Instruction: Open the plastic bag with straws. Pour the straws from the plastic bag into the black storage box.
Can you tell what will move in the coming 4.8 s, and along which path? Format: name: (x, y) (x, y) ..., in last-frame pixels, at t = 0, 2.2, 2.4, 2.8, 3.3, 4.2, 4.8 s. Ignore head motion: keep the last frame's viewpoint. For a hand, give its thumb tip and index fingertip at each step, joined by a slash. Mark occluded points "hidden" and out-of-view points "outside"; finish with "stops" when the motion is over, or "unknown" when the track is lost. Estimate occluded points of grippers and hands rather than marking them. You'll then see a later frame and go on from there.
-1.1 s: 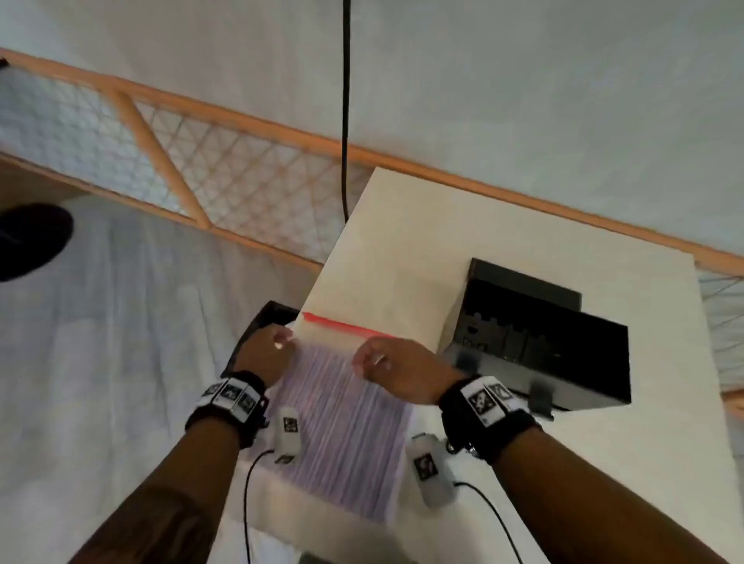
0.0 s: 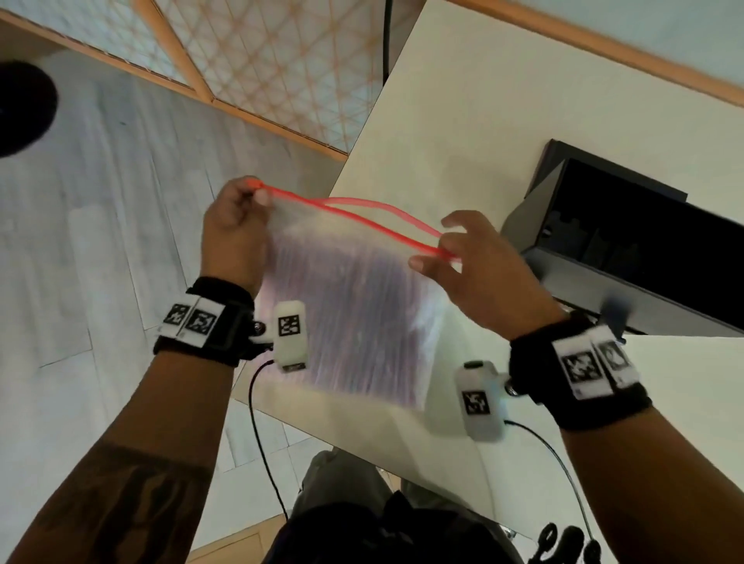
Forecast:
clear zip bag with red seal: (346, 302) hidden (400, 281) (409, 273) (406, 279) (459, 259) (684, 209)
bundle of pink and blue striped straws: (349, 320) hidden (418, 256) (433, 238) (425, 242) (497, 203) (730, 188)

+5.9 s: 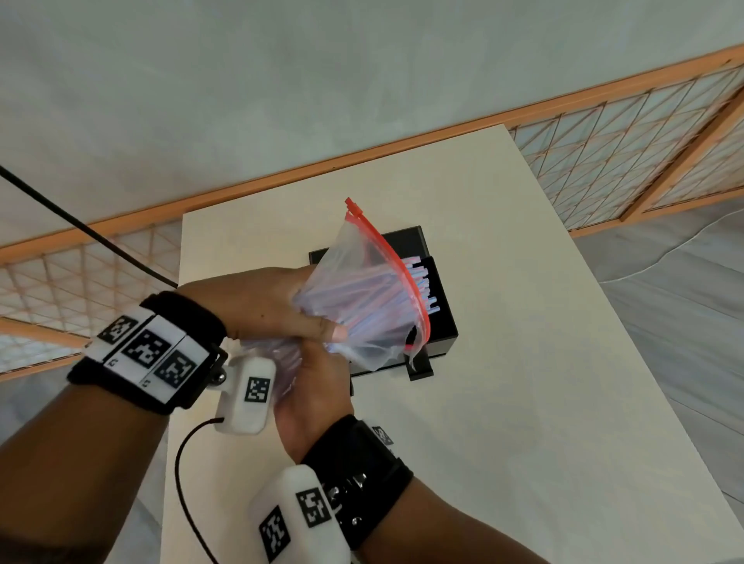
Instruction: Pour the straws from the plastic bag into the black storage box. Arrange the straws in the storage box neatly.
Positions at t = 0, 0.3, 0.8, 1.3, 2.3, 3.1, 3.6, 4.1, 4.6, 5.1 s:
clear zip bag with red seal: (360, 302) (380, 301) (405, 297) (403, 309) (341, 331) (222, 371) (136, 418) (38, 472) outside (185, 490)
bundle of pink and blue striped straws: (370, 308) (376, 312) (392, 303) (384, 310) (369, 312) (362, 311) stops
left hand: (348, 337)/(359, 298) (377, 326)/(375, 304) (407, 321)/(354, 267) (437, 291)/(364, 268) (362, 253)/(323, 259) (241, 274)/(248, 276) unknown
right hand: (281, 312)/(278, 308) (313, 307)/(272, 303) (347, 296)/(297, 297) (345, 295)/(282, 312) (268, 309)/(186, 335) unknown

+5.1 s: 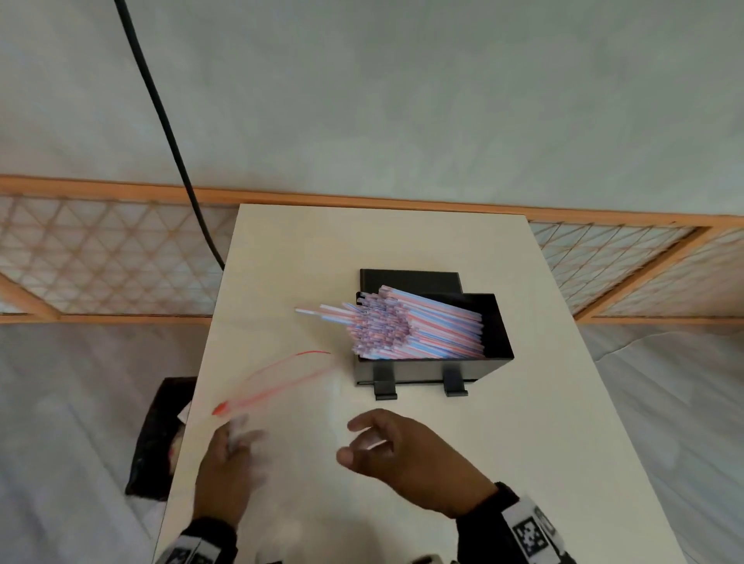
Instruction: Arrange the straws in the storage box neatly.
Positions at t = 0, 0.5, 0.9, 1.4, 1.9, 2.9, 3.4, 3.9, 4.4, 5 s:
clear zip bag with red seal: (285, 436) (390, 322) stops
bundle of pink and blue striped straws: (413, 326) (401, 328) (392, 328) (387, 332) (385, 335) (385, 333) (389, 332) stops
left hand: (242, 449)/(248, 420) (265, 408)/(230, 399) (302, 300)/(299, 290) (352, 259)/(346, 285) (326, 279)/(341, 285) (334, 295)/(349, 286) (362, 289)/(360, 272) (365, 283)/(373, 283) (368, 287)/(381, 291) (386, 307)/(367, 286)
right hand: (336, 452)/(347, 429) (436, 384)/(457, 324) (447, 379)/(446, 289) (422, 374)/(427, 287) (419, 374)/(423, 294) (421, 367)/(422, 295) (421, 366)/(421, 295) (422, 368)/(420, 297) (419, 369)/(415, 301) (419, 372)/(413, 301)

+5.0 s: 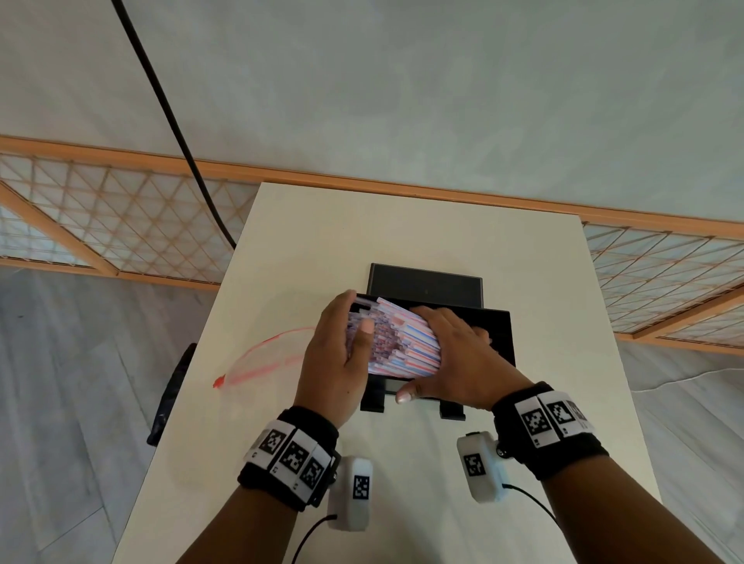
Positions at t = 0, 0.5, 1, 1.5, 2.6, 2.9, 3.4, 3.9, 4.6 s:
left hand: (365, 320)/(353, 291) (376, 329)/(351, 293) (385, 339)/(353, 298) (397, 346)/(361, 297) (418, 368)/(372, 299) (417, 359)/(349, 292) (417, 361)/(342, 293) (412, 358)/(351, 295) (410, 357)/(346, 291)
right hand: (396, 398)/(409, 312) (408, 408)/(409, 320) (404, 401)/(410, 315) (406, 400)/(410, 310) (402, 401)/(408, 302) (402, 400)/(413, 307) (399, 397)/(398, 314) (401, 396)/(393, 321) (400, 397)/(392, 321)

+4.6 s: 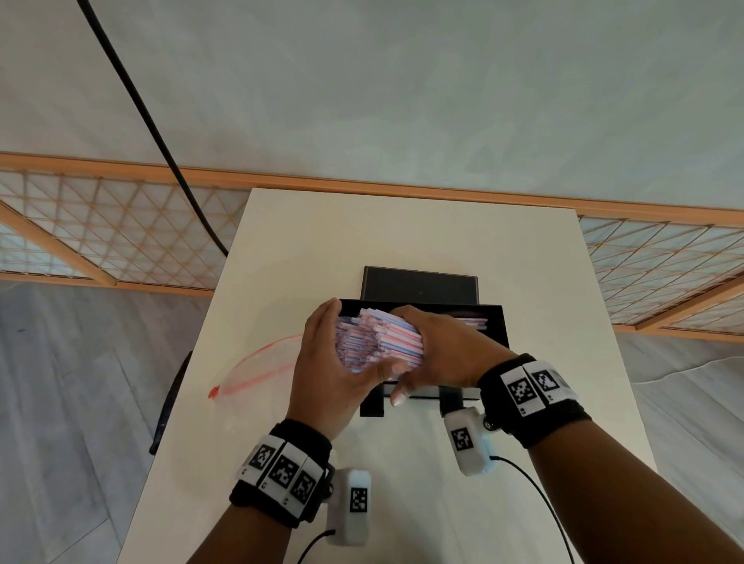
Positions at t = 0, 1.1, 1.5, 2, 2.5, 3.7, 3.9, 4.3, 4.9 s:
single striped straw: hidden (347, 314) (302, 293) (343, 296) hidden hidden hidden hidden hidden
left hand: (400, 364)/(335, 298) (320, 300)/(328, 300) (240, 257)/(248, 256) (258, 263)/(269, 259) (350, 305)/(346, 290) (395, 361)/(339, 315) (393, 355)/(329, 313) (394, 360)/(334, 315) (400, 362)/(349, 310)
right hand: (393, 404)/(384, 327) (381, 397)/(393, 307) (380, 396)/(396, 306) (380, 396)/(411, 292) (380, 397)/(392, 316) (391, 400)/(367, 329) (391, 394)/(366, 327) (393, 402)/(367, 328) (384, 403)/(379, 327)

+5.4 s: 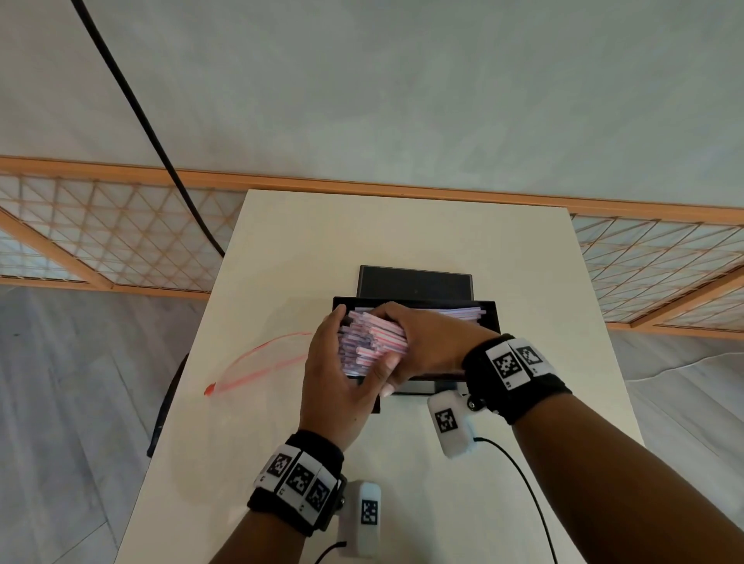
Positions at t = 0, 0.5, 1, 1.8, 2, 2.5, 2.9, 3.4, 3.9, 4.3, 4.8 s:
bundle of pink and blue striped straws: (377, 341) (375, 341) (374, 340) (405, 340) (403, 338) (400, 336) (401, 337) (392, 339) (392, 338) (414, 337) (412, 334)
left hand: (393, 356)/(345, 307) (387, 352)/(347, 307) (395, 353)/(350, 304) (391, 356)/(348, 307) (388, 356)/(349, 308) (380, 353)/(353, 310) (380, 355)/(351, 310) (370, 352)/(343, 308) (372, 355)/(345, 312) (372, 352)/(349, 310) (359, 348)/(361, 314)
right hand: (383, 397)/(369, 328) (381, 395)/(365, 341) (378, 388)/(363, 327) (375, 395)/(377, 326) (373, 386)/(380, 335) (372, 396)/(350, 320) (368, 387)/(352, 319) (364, 385)/(344, 313) (365, 381)/(354, 310) (369, 399)/(369, 333) (362, 394)/(357, 338)

